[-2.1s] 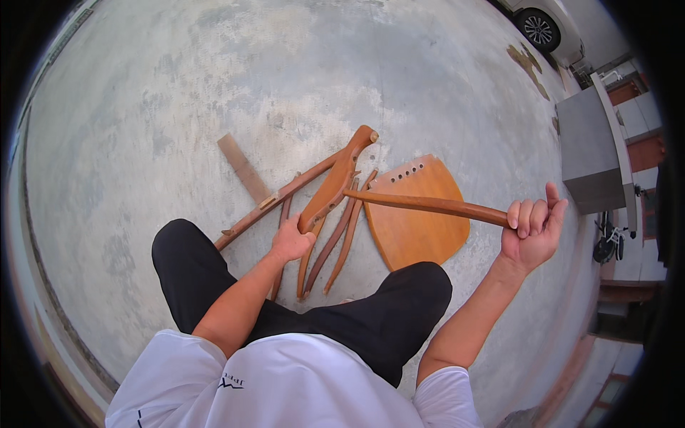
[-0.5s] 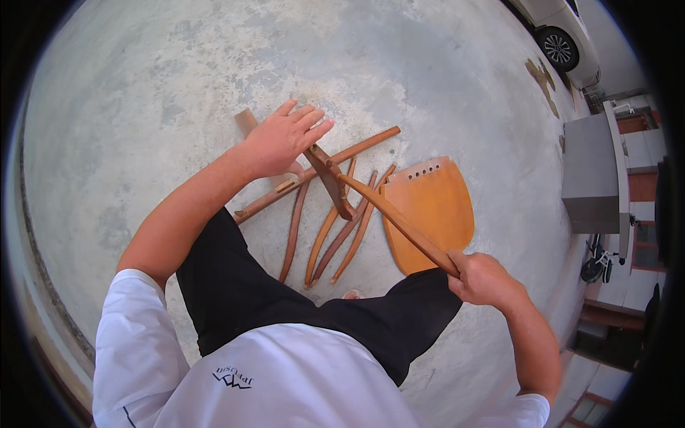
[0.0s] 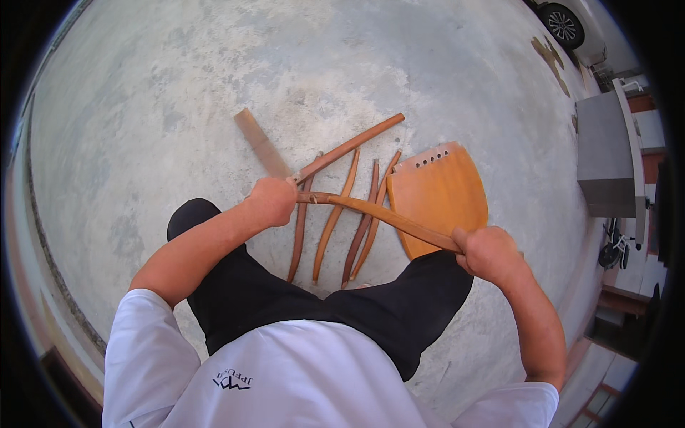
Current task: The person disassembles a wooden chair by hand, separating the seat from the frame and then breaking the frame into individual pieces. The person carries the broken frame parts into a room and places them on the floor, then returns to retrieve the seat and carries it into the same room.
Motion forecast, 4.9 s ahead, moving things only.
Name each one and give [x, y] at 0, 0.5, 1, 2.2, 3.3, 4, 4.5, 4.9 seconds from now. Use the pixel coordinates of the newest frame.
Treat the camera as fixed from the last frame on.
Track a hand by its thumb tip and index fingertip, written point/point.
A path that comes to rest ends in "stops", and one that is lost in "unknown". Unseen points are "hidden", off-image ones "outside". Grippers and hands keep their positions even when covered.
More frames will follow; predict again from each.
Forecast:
shaped wooden backrest top rail: [300, 197] [318, 201] [292, 196] [325, 207] [343, 218] stops
curved wooden back slat: [394, 218] [416, 202] [387, 210] [388, 196] [363, 222] stops
long curved wooden chair leg: [316, 167] [316, 167] [316, 167] [316, 167] [300, 144] [372, 61] [283, 161] [272, 184]
flat wooden cross rail: [262, 143] [262, 143] [262, 143] [262, 143] [275, 126] [361, 113] [296, 172] [282, 235]
left hand: [284, 207]/[281, 191] [277, 211]/[275, 208] [270, 204]/[269, 204] [321, 251]/[310, 241] [289, 162]/[266, 165] [276, 76]/[277, 93] [223, 151]/[218, 165] [233, 165]/[225, 178]
right hand: [466, 254]/[468, 245] [471, 212]/[474, 208] [450, 231]/[449, 230] [388, 240]/[391, 248] [412, 189]/[409, 189] unknown

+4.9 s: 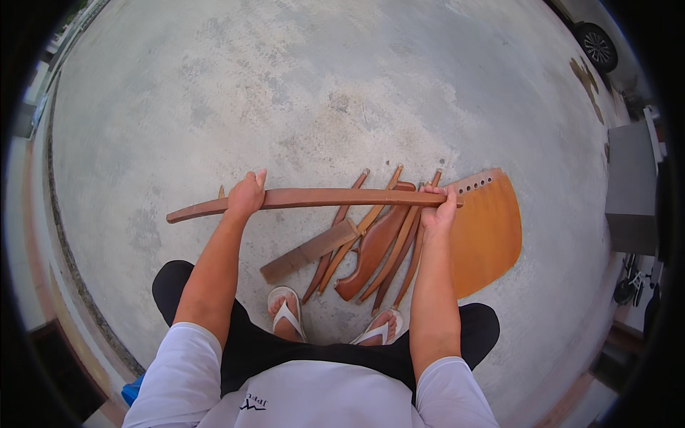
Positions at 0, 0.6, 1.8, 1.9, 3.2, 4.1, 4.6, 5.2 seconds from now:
shaped wooden backrest top rail: [376, 243] [376, 243] [369, 238] [369, 237] [366, 224] [366, 221] [527, 207] hidden
curved wooden back slat: [395, 251] [395, 251] [392, 244] [391, 245] [384, 241] [393, 238] [631, 241] hidden
long curved wooden chair leg: [305, 197] [327, 159] [313, 161] [313, 161] [346, 200] [351, 204] [497, 134] hidden
flat wooden cross rail: [310, 250] [310, 250] [344, 226] [343, 225] [352, 216] hidden hidden hidden
bunch of curved wooden slats: [369, 238] [379, 236] [368, 243] [369, 243] [355, 245] [363, 235] [470, 217] hidden
left hand: [263, 172]/[254, 184] [315, 179]/[290, 187] [351, 216]/[337, 214] [349, 214]/[338, 214] [344, 226]/[337, 219] [349, 234]/[351, 233] [477, 262]/[453, 222] unknown
right hand: [450, 186]/[440, 189] [402, 248]/[420, 249] [377, 238]/[382, 238] [376, 237]/[381, 237] [361, 239]/[359, 235] [365, 234]/[356, 234] [499, 263]/[475, 235] unknown

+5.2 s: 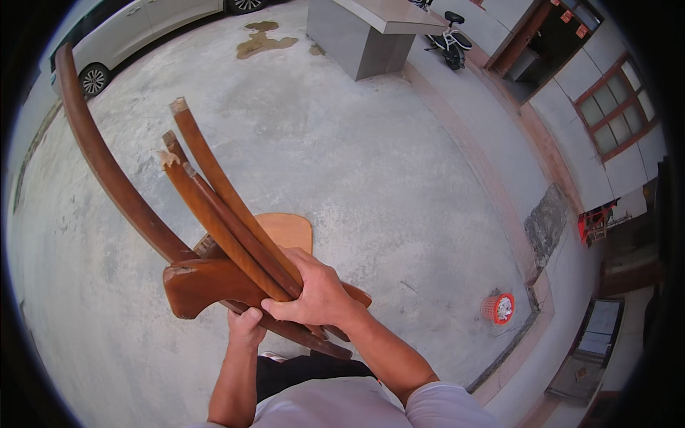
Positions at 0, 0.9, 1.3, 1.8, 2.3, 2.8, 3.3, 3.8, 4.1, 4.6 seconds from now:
shaped wooden backrest top rail: [241, 282] [468, 97] [488, 72] [498, 55] [511, 49] [518, 43] [536, 51] [541, 53] [543, 53] [549, 54]
curved wooden back slat: [223, 235] [458, 66] [483, 52] [496, 43] [511, 40] [521, 38] [540, 53] [546, 56] [549, 56] [553, 52]
long curved wooden chair leg: [161, 238] [425, 55] [464, 41] [479, 33] [495, 28] [500, 21] [529, 31] [536, 37] [540, 40] [546, 40]
bunch of curved wooden slats: [236, 219] [457, 70] [484, 56] [497, 48] [510, 44] [519, 41] [541, 53] [546, 56] [549, 57] [553, 55]
left hand: [256, 311]/[254, 275] [475, 115]/[471, 111] [493, 82]/[493, 87] [501, 62]/[501, 67] [514, 55]/[513, 60] [521, 51]/[520, 54] [539, 55]/[540, 56] [543, 57]/[543, 59] stops
right hand: [270, 303]/[272, 247] [487, 99]/[483, 86] [501, 72]/[498, 71] [508, 55]/[507, 56] [520, 51]/[519, 49] [527, 46]/[528, 44] [540, 55]/[544, 56] [545, 57]/[548, 58] [547, 56]/[550, 58] [553, 57]/[555, 58]

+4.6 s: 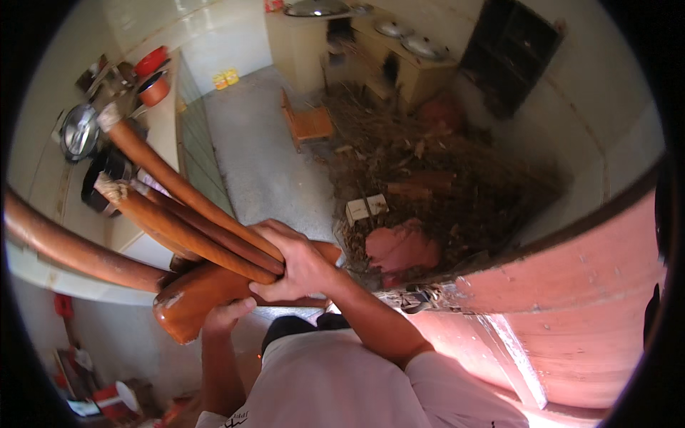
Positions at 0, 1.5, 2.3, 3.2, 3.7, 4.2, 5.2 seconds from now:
long curved wooden chair leg: [91, 260] [467, 133] hidden hidden hidden hidden hidden
bunch of curved wooden slats: [203, 214] [451, 149] hidden hidden hidden hidden hidden
left hand: [246, 303]/[235, 264] [419, 145]/[419, 140] [386, 168]/[387, 169] [367, 283]/[370, 283] [428, 423]/[431, 423] [452, 404]/[453, 397] outside
right hand: [260, 284]/[248, 232] [406, 206]/[416, 218] [279, 279]/[282, 291] [337, 420]/[335, 422] [299, 399]/[292, 397] outside outside

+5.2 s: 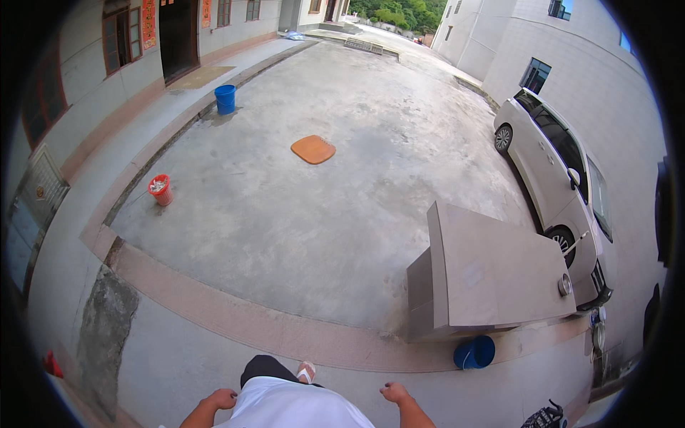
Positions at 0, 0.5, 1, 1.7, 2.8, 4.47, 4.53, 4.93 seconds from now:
wooden chair seat: [312, 149] [312, 149] [312, 149] [312, 149] [312, 149] [296, 157] [296, 157] [295, 141]
left hand: [238, 401]/[235, 395] [246, 298]/[241, 297] [262, 204]/[256, 206] [288, 146]/[284, 149] [307, 126]/[303, 128] [299, 138]/[299, 142] [298, 138]/[298, 143] [297, 119]/[297, 123]
right hand: [378, 390]/[385, 386] [370, 293]/[375, 293] [370, 254]/[375, 261] [368, 162]/[370, 166] [339, 141]/[343, 145] [339, 138]/[340, 140] [344, 139]/[345, 143] [346, 128]/[348, 133]

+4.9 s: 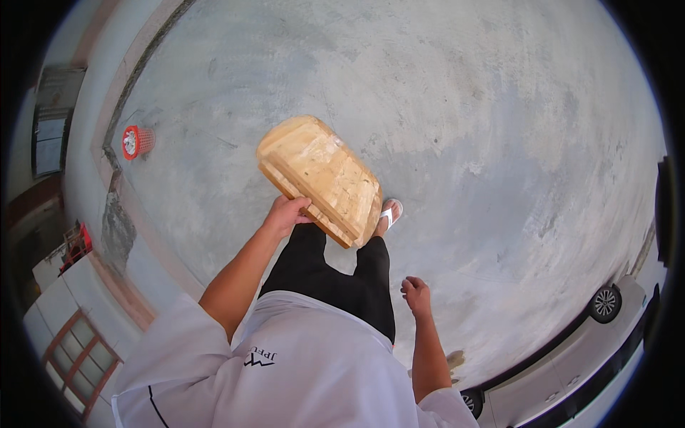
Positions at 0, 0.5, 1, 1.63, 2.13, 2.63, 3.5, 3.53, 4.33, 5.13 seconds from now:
wooden chair seat: [320, 180] [307, 167] [263, 161] [201, 130] [175, 226] [106, 273] [156, 342] [159, 345] [168, 363] [112, 349]
left hand: [307, 199]/[311, 194] [251, 301]/[249, 267] [276, 335]/[259, 310] [259, 332]/[234, 308] [312, 371]/[294, 365] [206, 407]/[174, 412] [148, 397]/[146, 391] [149, 399]/[147, 392] [154, 390]/[155, 384] [100, 369]/[101, 364]
right hand: [405, 281]/[406, 278] [407, 234]/[379, 212] [387, 239]/[360, 202] [360, 242]/[332, 187] [252, 232]/[234, 237] [176, 312]/[184, 309] [137, 338]/[149, 334] [136, 339]/[148, 334] [125, 299]/[128, 298] [82, 323]/[81, 318]

